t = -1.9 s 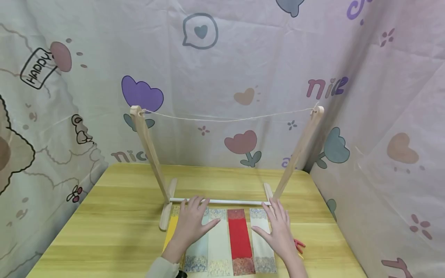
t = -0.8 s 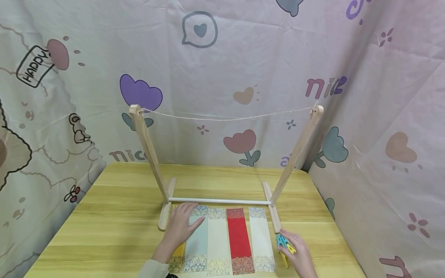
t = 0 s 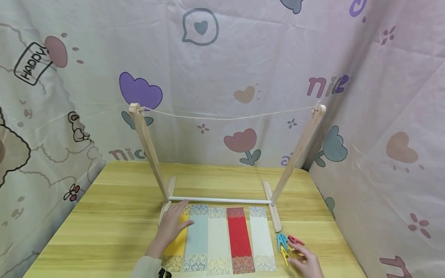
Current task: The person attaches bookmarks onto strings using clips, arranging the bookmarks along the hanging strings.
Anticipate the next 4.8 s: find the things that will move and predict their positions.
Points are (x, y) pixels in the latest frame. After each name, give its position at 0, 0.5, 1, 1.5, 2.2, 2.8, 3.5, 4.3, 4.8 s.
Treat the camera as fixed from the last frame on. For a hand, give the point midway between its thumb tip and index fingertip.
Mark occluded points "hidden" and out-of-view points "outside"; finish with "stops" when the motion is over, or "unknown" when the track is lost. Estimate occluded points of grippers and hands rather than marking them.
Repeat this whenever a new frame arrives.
yellow clothespin: (286, 257) (286, 257) (286, 257) (286, 257) (286, 257) (284, 258) (285, 257) (290, 243) (292, 234)
left hand: (185, 213) (180, 214) (177, 217) (177, 222) (177, 222) (176, 223) (174, 222) (174, 215) (174, 210)
right hand: (285, 255) (284, 261) (282, 262) (281, 262) (277, 260) (276, 260) (275, 259) (283, 246) (288, 236)

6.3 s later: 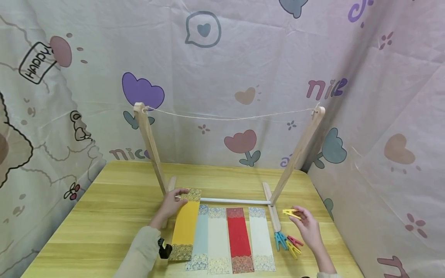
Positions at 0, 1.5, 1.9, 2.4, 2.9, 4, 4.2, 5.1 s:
yellow bookmark: (186, 224) (205, 212) (208, 209) (212, 205) (218, 200) (228, 191) (230, 190) (241, 180)
yellow clothespin: (291, 213) (294, 186) (296, 180) (295, 169) (297, 164) (300, 146) (301, 144) (303, 130)
left hand: (183, 197) (200, 187) (204, 184) (210, 180) (216, 176) (229, 167) (232, 166) (243, 158)
right hand: (289, 215) (295, 188) (297, 181) (299, 172) (302, 165) (304, 146) (305, 143) (305, 128)

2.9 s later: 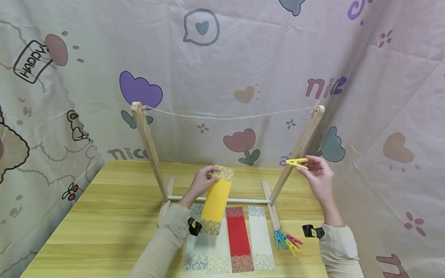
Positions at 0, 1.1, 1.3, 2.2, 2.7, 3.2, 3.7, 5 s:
yellow bookmark: (217, 200) (228, 191) (229, 190) (241, 180) (248, 175) (254, 171) (260, 165) (277, 149)
yellow clothespin: (297, 163) (300, 146) (300, 143) (302, 129) (308, 118) (309, 111) (309, 105) (304, 108)
left hand: (215, 176) (228, 166) (231, 165) (242, 157) (250, 152) (257, 147) (262, 142) (276, 130)
right hand: (301, 164) (303, 146) (304, 143) (305, 128) (311, 116) (311, 108) (310, 102) (307, 102)

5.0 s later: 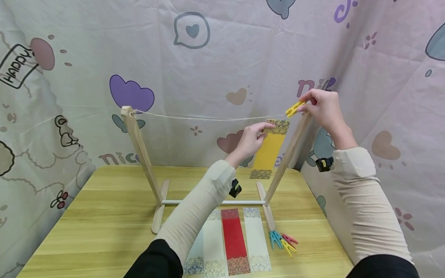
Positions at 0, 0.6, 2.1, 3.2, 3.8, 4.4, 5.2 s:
yellow clothespin: (295, 109) (291, 112) (288, 116) (284, 117) stops
left hand: (268, 131) (272, 131) (274, 130) (257, 133) (245, 143) (237, 155) (222, 170)
right hand: (297, 103) (293, 106) (287, 111) (298, 108) (300, 125) (294, 143) (292, 161)

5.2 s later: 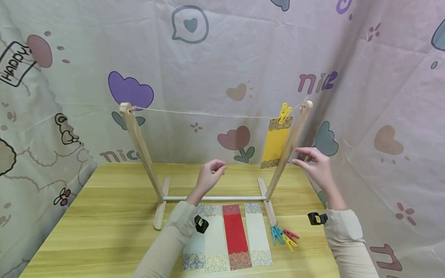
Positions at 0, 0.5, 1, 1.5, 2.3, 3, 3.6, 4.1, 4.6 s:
left hand: (222, 167) (212, 177) (207, 188) (203, 196) (196, 205) (193, 214) (191, 222) stops
right hand: (293, 157) (288, 167) (283, 182) (279, 197) (274, 224) (272, 235) (270, 239) stops

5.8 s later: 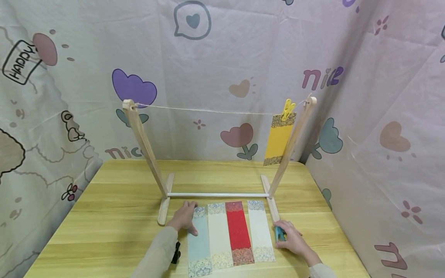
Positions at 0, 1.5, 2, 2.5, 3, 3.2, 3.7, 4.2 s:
light blue bookmark: (199, 242) (200, 240) (197, 237) (195, 233) (192, 230) (193, 228) (198, 220) (203, 212)
blue clothespin: (279, 233) (278, 220) (277, 219) (277, 216) (275, 214) (275, 212) (276, 207) (276, 197)
left hand: (193, 222) (193, 220) (190, 212) (189, 209) (187, 207) (187, 205) (193, 198) (198, 191)
right hand: (270, 237) (275, 225) (276, 220) (276, 218) (274, 216) (274, 215) (276, 210) (278, 200)

